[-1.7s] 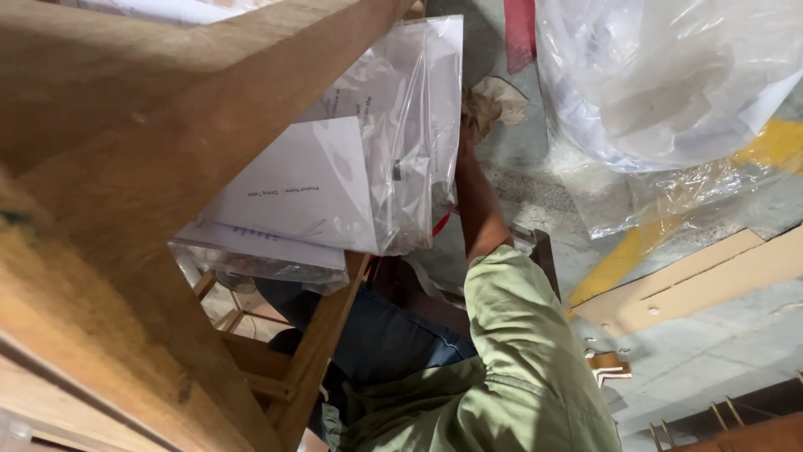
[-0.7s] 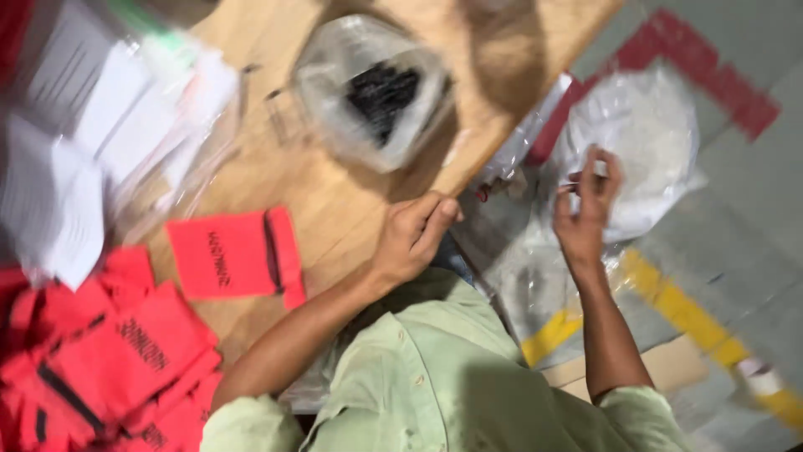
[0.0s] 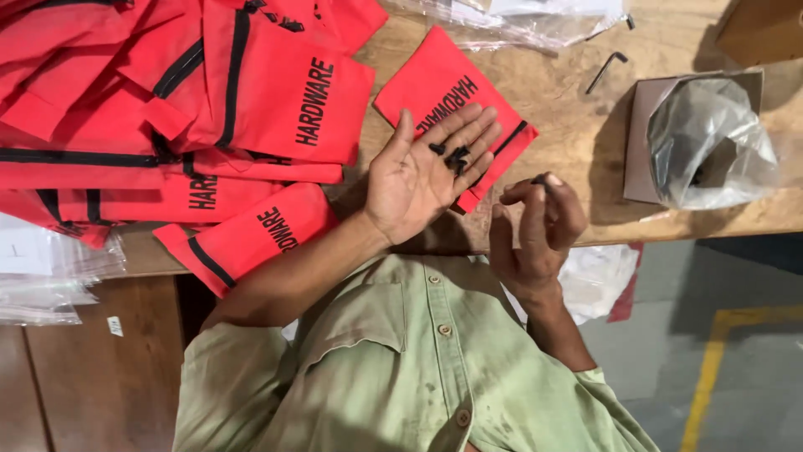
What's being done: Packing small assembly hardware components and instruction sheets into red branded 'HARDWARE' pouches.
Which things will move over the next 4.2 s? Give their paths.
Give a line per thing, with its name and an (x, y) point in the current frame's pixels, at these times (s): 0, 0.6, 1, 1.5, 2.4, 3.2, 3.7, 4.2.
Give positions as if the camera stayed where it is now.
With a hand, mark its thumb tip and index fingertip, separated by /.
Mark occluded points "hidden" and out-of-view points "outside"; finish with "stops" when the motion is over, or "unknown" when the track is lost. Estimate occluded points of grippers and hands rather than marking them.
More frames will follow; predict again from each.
single black screw: (541, 181) (535, 156) (521, 157) (517, 162) (514, 156) (474, 166) hidden hidden
left hand: (403, 107)/(480, 106) (434, 146)/(463, 125) (421, 139)/(462, 125) (451, 188)/(460, 120) (446, 172)/(471, 125) (443, 157)/(468, 123) (439, 155)/(465, 121) (449, 155)/(476, 122)
right hand: (501, 200)/(521, 181) (494, 194)/(530, 157) (487, 198)/(518, 156) (485, 200)/(515, 161) (483, 198)/(513, 158) (470, 201)/(478, 166) (619, 191)/(618, 180) (700, 164)/(700, 160)

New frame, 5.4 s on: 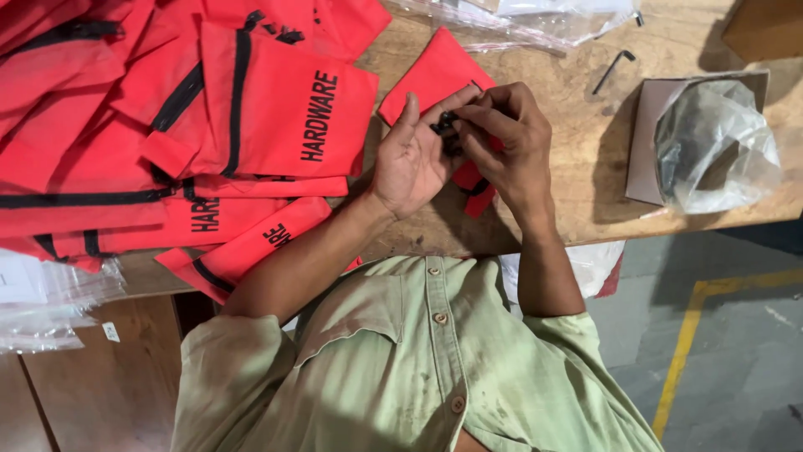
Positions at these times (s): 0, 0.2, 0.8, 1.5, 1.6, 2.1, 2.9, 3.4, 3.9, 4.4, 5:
red HARDWARE pouch: (449, 100) (449, 100) (449, 100) (449, 100) (449, 100) (449, 100) (449, 100) (469, 106) (498, 106) (494, 99) (473, 99)
handful of black screws: (448, 131) (449, 131) (451, 134) (450, 131) (450, 131) (450, 131) (501, 156) (574, 173) (537, 143) hidden hidden
left hand: (406, 97)/(475, 92) (408, 96)/(474, 98) (407, 97)/(478, 94) (404, 97)/(476, 95) (403, 98)/(474, 95) (400, 98)/(473, 95) (516, 168)/(533, 118) (505, 143)/(501, 137) (538, 143)/(541, 136) (504, 105)/(505, 99) (448, 163)/(470, 141)
right hand: (465, 127)/(464, 107) (480, 120)/(477, 101) (472, 179)/(460, 160) (469, 171)/(455, 130) (466, 169)/(449, 130) (462, 169)/(445, 127) (520, 144)/(505, 131) (633, 156)/(580, 142) (600, 114)/(529, 109) (596, 143)/(525, 119) (469, 194)/(471, 173)

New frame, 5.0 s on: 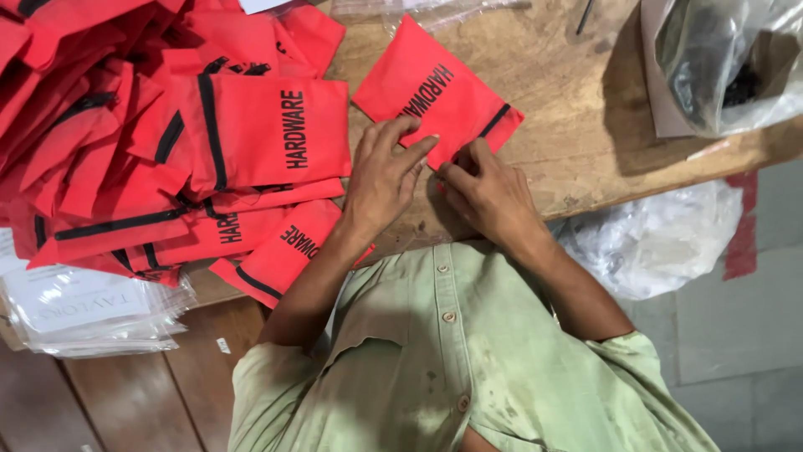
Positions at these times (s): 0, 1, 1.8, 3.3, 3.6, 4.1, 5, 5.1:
red HARDWARE pouch: (435, 98) (443, 87) (451, 73) (440, 103) (439, 106) (439, 104) (319, 34) (313, 23)
red HARDWARE pouch: (286, 251) (286, 251) (286, 251) (286, 251) (286, 251) (286, 251) (298, 274) (302, 251)
left hand: (419, 165)/(433, 138) (419, 166)/(423, 142) (431, 185)/(428, 151) (401, 219)/(407, 211) (393, 219)/(405, 211) (381, 207)/(392, 197) (288, 238)/(280, 225) (293, 239)/(290, 222)
right hand: (445, 191)/(441, 170) (443, 186)/(430, 167) (462, 165)/(454, 151) (424, 197)/(398, 179) (418, 207)/(408, 192) (462, 146)/(473, 128) (346, 152)/(318, 99) (358, 216)/(316, 137)

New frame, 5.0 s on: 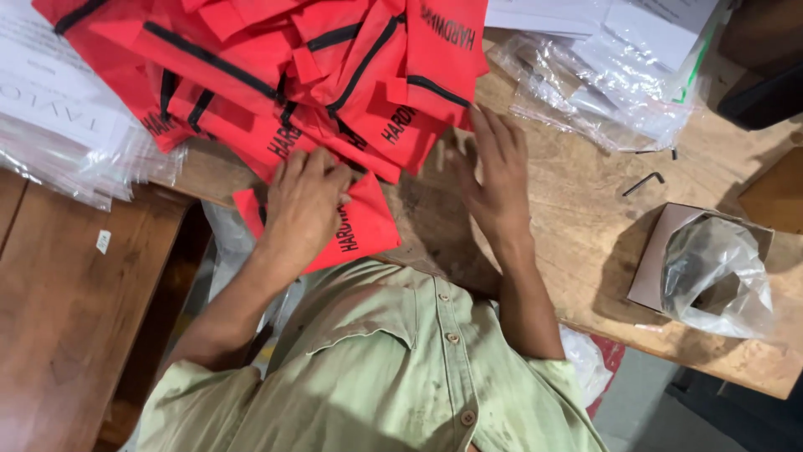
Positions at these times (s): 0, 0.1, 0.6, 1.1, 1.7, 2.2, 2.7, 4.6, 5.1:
red HARDWARE pouch: (329, 229) (363, 212) (427, 32) (438, 31) stops
clear plastic bag: (583, 100) (583, 100) (583, 100) (583, 100) (585, 79) (596, 16) (563, 3) hidden hidden
left hand: (340, 193)/(344, 177) (359, 197)/(371, 182) (442, 210)/(460, 213) (460, 215)/(492, 205) (503, 212)/(516, 207) (500, 213)/(514, 206) (501, 213)/(517, 204) (496, 204)/(502, 195) (487, 177)/(504, 160)
right hand: (450, 157)/(468, 105) (444, 214)/(461, 133) (468, 88)/(503, 43) (511, 116)/(520, 91) (574, 109)/(564, 93) (528, 44)/outside (509, 42)/(515, 10) unknown

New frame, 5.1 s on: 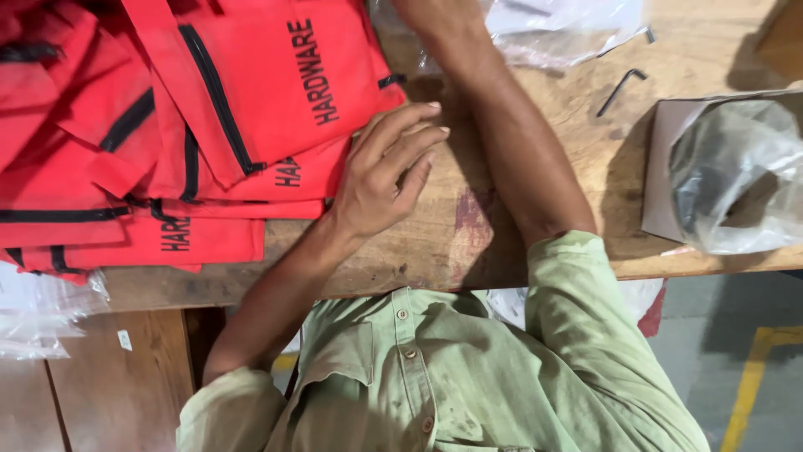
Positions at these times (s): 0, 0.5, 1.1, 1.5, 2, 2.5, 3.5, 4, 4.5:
red HARDWARE pouch: (270, 82) (196, 92) (195, 85) (195, 85) (195, 85) (195, 85) (195, 85) hidden hidden
printed instruction sheet: hidden hidden outside outside outside outside (684, 189) (392, 173) (434, 165)
left hand: (430, 156)/(440, 130) (368, 106)/(334, 67) outside outside outside outside (424, 125)/(422, 86) (351, 246)/(360, 214) (373, 245)/(379, 221)

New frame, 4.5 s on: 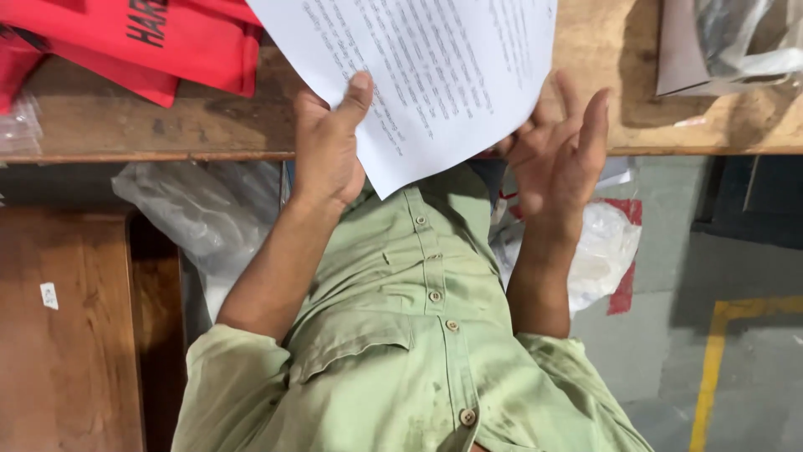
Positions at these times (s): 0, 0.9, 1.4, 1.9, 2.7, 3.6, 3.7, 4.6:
printed instruction sheet: (420, 63) (491, 15) outside outside (473, 2) (515, 35) (526, 31) outside
left hand: (366, 79)/(373, 57) outside outside outside outside (447, 3)/outside outside (507, 123)/(527, 82)
right hand: (611, 101)/(568, 63) (572, 56)/(589, 11) (490, 92)/(455, 47) (486, 98)/(448, 48) outside (580, 78)/(600, 22) (572, 68)/(580, 17) outside

